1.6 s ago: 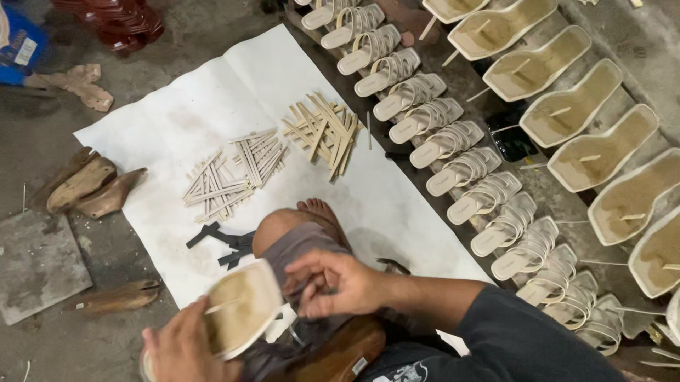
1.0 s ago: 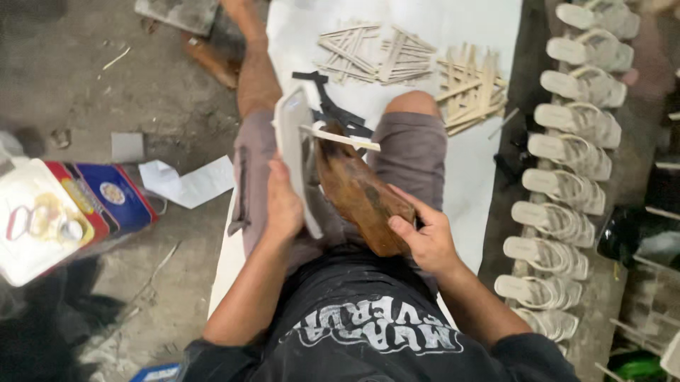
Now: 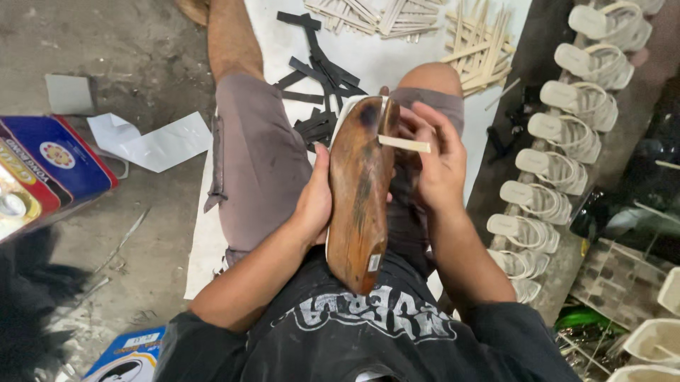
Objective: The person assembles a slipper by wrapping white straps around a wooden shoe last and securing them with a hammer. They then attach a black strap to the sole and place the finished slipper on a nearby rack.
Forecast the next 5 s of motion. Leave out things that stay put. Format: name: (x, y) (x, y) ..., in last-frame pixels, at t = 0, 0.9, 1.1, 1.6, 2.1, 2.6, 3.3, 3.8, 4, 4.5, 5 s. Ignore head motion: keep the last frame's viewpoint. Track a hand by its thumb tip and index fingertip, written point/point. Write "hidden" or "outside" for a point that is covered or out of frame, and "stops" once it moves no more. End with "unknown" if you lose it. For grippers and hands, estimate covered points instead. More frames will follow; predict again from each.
white slipper sole with toe strap: (331, 159) (358, 143) (344, 157) (345, 156) (361, 101) (328, 148) (341, 138) (358, 162) (372, 162) (408, 156) (424, 160)
brown wooden shoe last: (361, 191) (351, 180) (341, 186) (343, 181) (364, 167) (359, 173) (372, 167) (391, 180) (404, 179) (434, 184) (444, 191)
wide white strap: hidden hidden hidden (443, 111) (472, 151) (365, 191) (364, 219) (400, 212) (414, 208) (418, 197) (430, 208)
left hand: (317, 146)/(375, 158) (332, 158)/(323, 140) (318, 157)/(310, 146) (323, 156)/(312, 147) (347, 151)/(334, 120) (355, 145)/(348, 120) (378, 212)/(354, 113) (383, 208)/(365, 128) (381, 207)/(354, 155) (359, 189)/(366, 198) (370, 200)/(374, 207)
right hand: (420, 135)/(414, 117) (480, 94)/(477, 89) (450, 89)/(449, 89) (429, 116)/(424, 129) (481, 141)/(487, 138) (449, 167)/(425, 158) (405, 210)/(405, 214) (431, 204)/(422, 208) (451, 204)/(437, 205) (467, 190)/(451, 174) (461, 186)/(453, 185)

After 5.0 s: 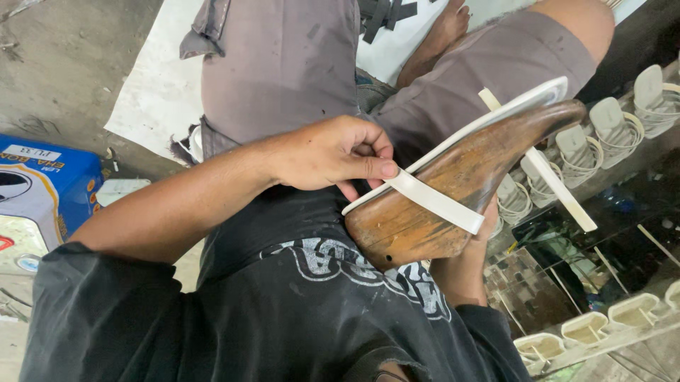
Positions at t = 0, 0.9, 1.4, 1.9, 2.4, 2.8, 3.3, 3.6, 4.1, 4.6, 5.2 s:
white slipper sole with toe strap: (452, 140) (433, 89) (392, 96) (447, 114) (435, 83) (428, 82) (478, 90) (429, 140) (464, 171) (471, 238) (445, 159)
brown wooden shoe last: (452, 186) (379, 112) (347, 111) (395, 142) (423, 154) (419, 162) (427, 191) (432, 198) (439, 222) (431, 274) (440, 214)
wide white strap: (436, 202) (366, 153) (331, 158) (341, 218) (387, 190) (387, 191) (404, 223) (404, 226) (409, 245) (394, 285) (404, 248)
left hand: (388, 169)/(382, 173) (356, 171)/(358, 83) (304, 173)/(338, 75) (345, 244)/(388, 101) (376, 125)/(402, 127) (373, 134)/(413, 166) (487, 171)/(467, 150) (437, 142)/(419, 134) (450, 179)/(438, 171) (450, 266)/(512, 225) (462, 134)/(450, 131)
right hand: (473, 191)/(462, 182) (397, 160)/(406, 163) (381, 163)/(377, 159) (358, 161)/(358, 123) (537, 106)/(541, 85) (535, 99)/(536, 84) (527, 125)/(532, 120) (559, 152)/(564, 140) (578, 189)/(589, 166) (600, 263)/(609, 249) (572, 194)/(568, 177)

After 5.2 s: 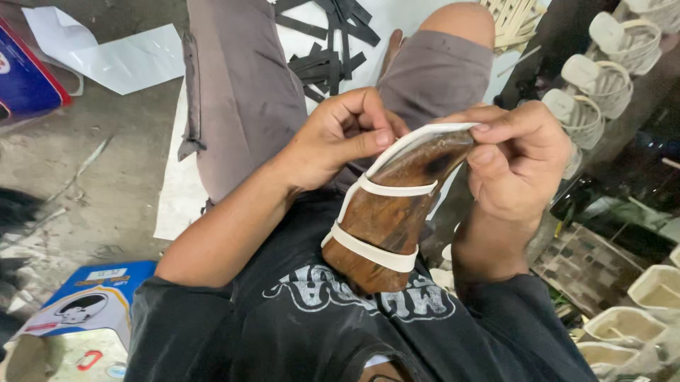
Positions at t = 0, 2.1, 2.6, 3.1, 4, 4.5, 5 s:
brown wooden shoe last: (391, 212) (343, 118) (345, 118) (345, 114) (335, 127) (347, 133) (360, 140)
wide white strap: (370, 253) (346, 123) (347, 123) (348, 119) (336, 134) (348, 138) (361, 146)
thin white strap: hidden hidden hidden (406, 40) (423, 87) (436, 78) (437, 100)
left hand: (386, 138)/(378, 138) (335, 78)/(319, 84) (335, 79)/(320, 82) (335, 75)/(320, 78) (325, 90)/(312, 86) (336, 99)/(327, 85) (350, 101)/(342, 77)

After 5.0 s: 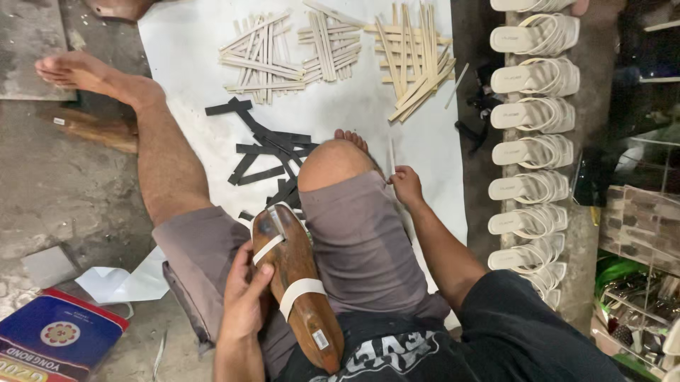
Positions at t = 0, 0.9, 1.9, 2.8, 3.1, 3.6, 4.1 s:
white slipper sole with toe strap: hidden hidden (241, 304) (238, 293) (245, 288) (282, 254) (284, 278)
brown wooden shoe last: (299, 284) (294, 326) (286, 355) (287, 345) (290, 343) (282, 335) (277, 339)
wide white strap: (302, 289) (300, 345) outside outside (298, 381) outside outside
thin white strap: (392, 164) (438, 189) (303, 315) (332, 315) (311, 318) (280, 326) (276, 346)
left hand: (269, 265)/(263, 238) (270, 316)/(265, 267) (283, 375)/(262, 286) (293, 340)/(260, 275) (295, 337)/(271, 277) (255, 339)/(250, 272) (244, 355)/(250, 284)
right hand: (390, 170)/(395, 164) (436, 181)/(436, 177) (332, 299)/(336, 291) (341, 315)/(348, 294) (322, 318)/(330, 305) (326, 301)/(328, 286) (319, 316)/(314, 308)

